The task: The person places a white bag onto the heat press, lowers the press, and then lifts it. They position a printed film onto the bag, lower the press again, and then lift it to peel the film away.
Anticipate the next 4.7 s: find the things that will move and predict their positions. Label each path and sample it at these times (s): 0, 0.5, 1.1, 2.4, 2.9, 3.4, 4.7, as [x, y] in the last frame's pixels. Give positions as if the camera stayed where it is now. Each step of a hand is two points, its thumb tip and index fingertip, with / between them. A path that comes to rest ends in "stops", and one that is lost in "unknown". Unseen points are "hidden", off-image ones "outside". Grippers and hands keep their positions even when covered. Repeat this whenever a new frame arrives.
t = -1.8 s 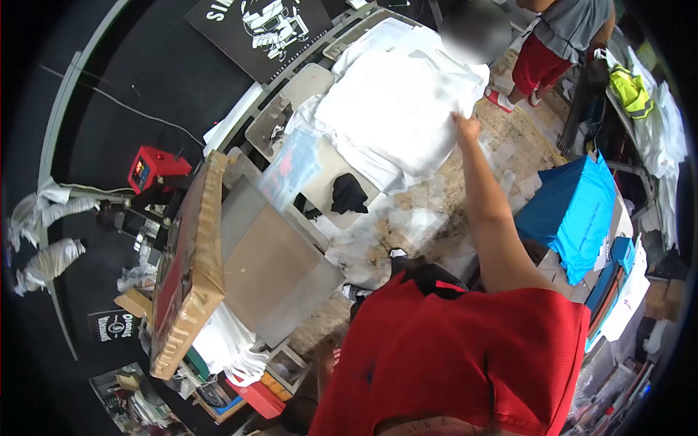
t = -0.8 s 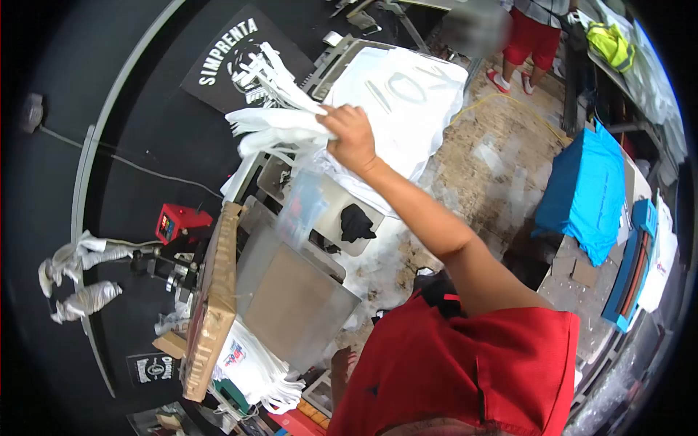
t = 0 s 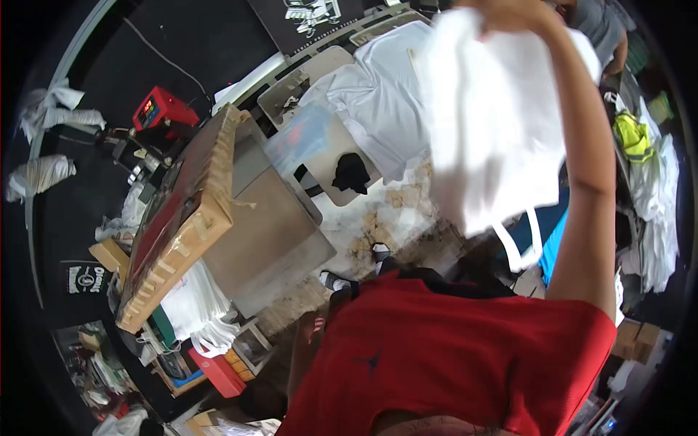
stack of white tote bags: [504, 125] [412, 87] [408, 105] stops
white tote bag: hidden [413, 84] [418, 94] [315, 260] [259, 252] [243, 257] [248, 260]
left hand: [316, 308]/[320, 311] [319, 339]/[323, 340] [302, 314]/[305, 314] [261, 266]/[289, 266] [245, 282]/[243, 273] [243, 298]/[238, 294] [304, 323]/[299, 305]
right hand: [482, 34]/[463, 11] [390, 130]/[400, 110] [400, 141]/[404, 138] [318, 317]/[310, 308] [307, 327]/[304, 310] [304, 312]/[301, 292] [296, 232]/[294, 229]

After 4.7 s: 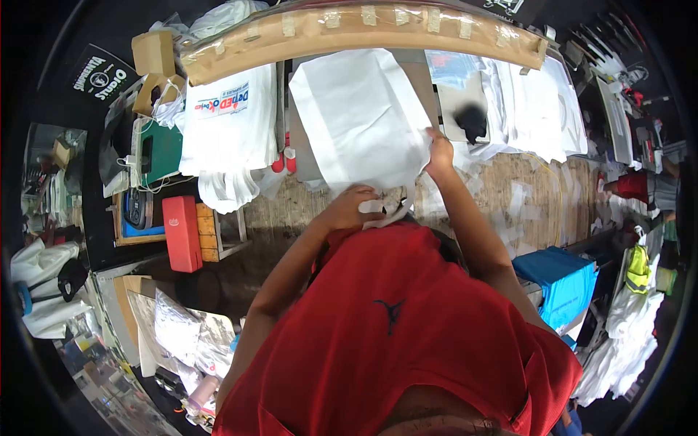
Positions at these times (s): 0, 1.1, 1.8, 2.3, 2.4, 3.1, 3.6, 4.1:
white tote bag: [360, 120] [365, 116] [365, 115] [365, 113] [365, 113] [366, 112] [366, 123] [364, 151]
left hand: [377, 216]/[382, 196] [323, 163]/[313, 162] [323, 158]/[314, 154] [323, 158]/[312, 154] [322, 158]/[311, 154] [377, 145]/[371, 129] [373, 115]/[367, 92] [334, 97]/[327, 90]
right hand: [427, 127]/[422, 123] [441, 239]/[455, 242] [414, 133]/[426, 127] [416, 124]/[425, 127] [416, 124]/[425, 127] [416, 125]/[425, 128] [371, 112]/[377, 93] [381, 97]/[393, 85]

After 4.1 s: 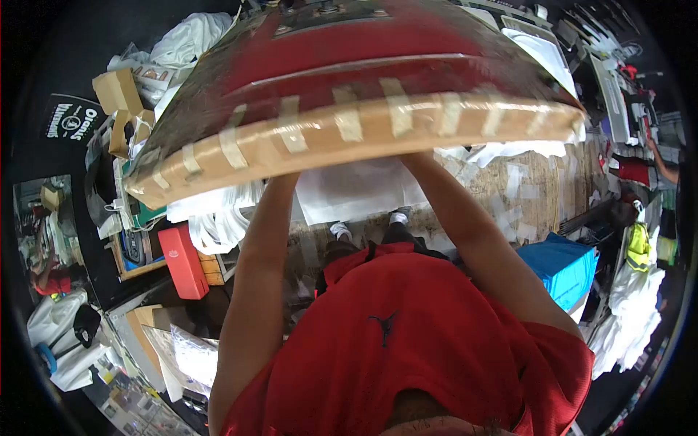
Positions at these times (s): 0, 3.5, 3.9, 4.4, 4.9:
white tote bag: [354, 185] [370, 201] stops
red heat press upper plate with handle: [349, 71] [369, 161] [413, 147] [402, 109] [383, 89]
right hand: [367, 119]/[379, 101] [368, 321]/[354, 286] [399, 244]/[398, 219] [383, 196]/[381, 187] [385, 171]/[378, 160]

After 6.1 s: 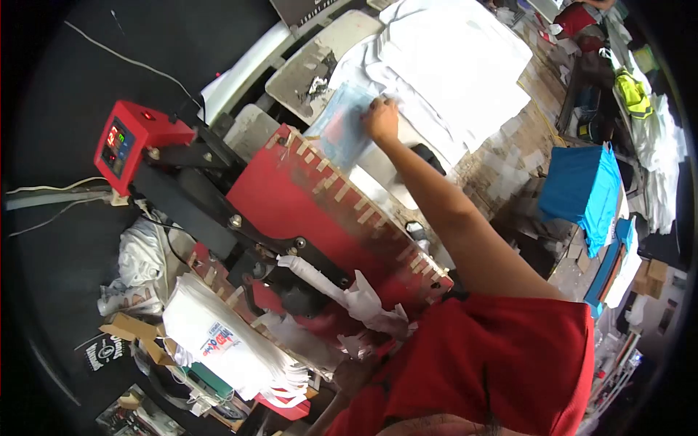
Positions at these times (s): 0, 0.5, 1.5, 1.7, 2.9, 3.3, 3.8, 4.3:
white tote bag: [393, 354] [393, 354] [393, 354] [393, 354] [393, 354] [393, 354] [393, 354] [353, 336]
red heat press upper plate with handle: [316, 251] [352, 282] [333, 327] stops
printed transfer film: [344, 125] [443, 161] [597, 329] [594, 336] [456, 371] [422, 378] [349, 329] [343, 339]
left hand: [357, 361]/[353, 365] [371, 357]/[367, 360] [469, 409]/[480, 383] [472, 401]/[482, 374] [421, 361]/[417, 355] [371, 367]/[368, 363] [312, 333]/[306, 321] [374, 316]/[345, 312]
right hand: [361, 111]/[374, 105] [464, 158]/[467, 156] [614, 261]/[611, 256] [620, 266]/[617, 252] [489, 284]/[485, 276] [456, 308]/[445, 305] [361, 253]/[352, 238] [357, 247]/[351, 223]

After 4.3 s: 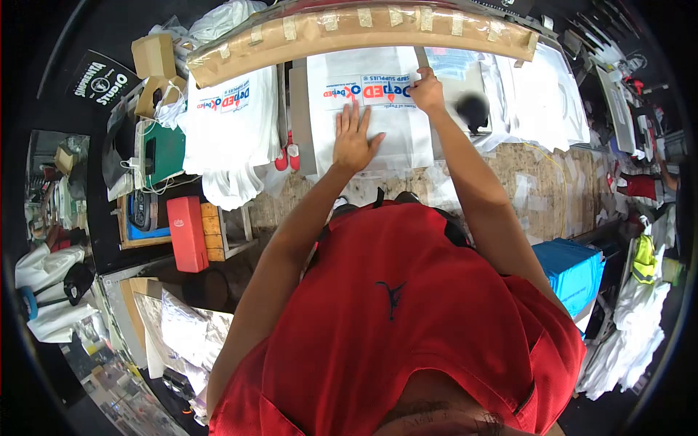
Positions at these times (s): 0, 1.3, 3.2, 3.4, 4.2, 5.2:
white tote bag: [368, 109] [371, 108] [372, 133] hidden hidden hidden
red heat press upper plate with handle: [360, 22] [360, 22] hidden [387, 87] [381, 74] [371, 89]
right hand: [408, 86]/[418, 70] [387, 125]/[397, 99] unknown

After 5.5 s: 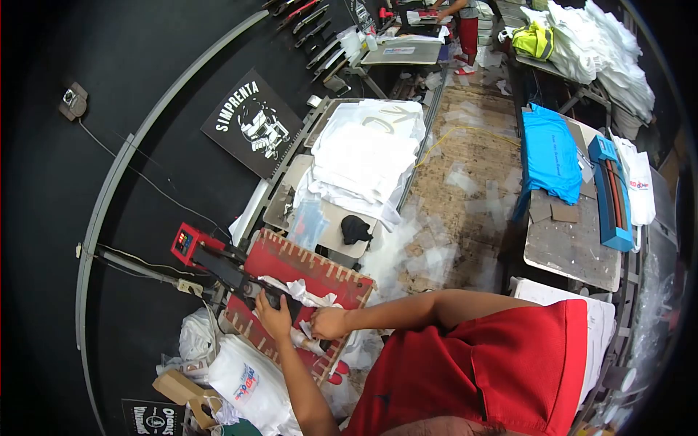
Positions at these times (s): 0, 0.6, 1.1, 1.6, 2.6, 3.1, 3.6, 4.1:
left hand: [283, 295]/[263, 288] [283, 297]/[261, 288] [282, 297]/[262, 288] [279, 297]/[258, 289] [261, 296]/[264, 298] stops
right hand: [318, 335]/[323, 330] [317, 335]/[321, 330] [317, 334]/[322, 330] [311, 339]/[318, 330] [329, 350]/[320, 334] stops

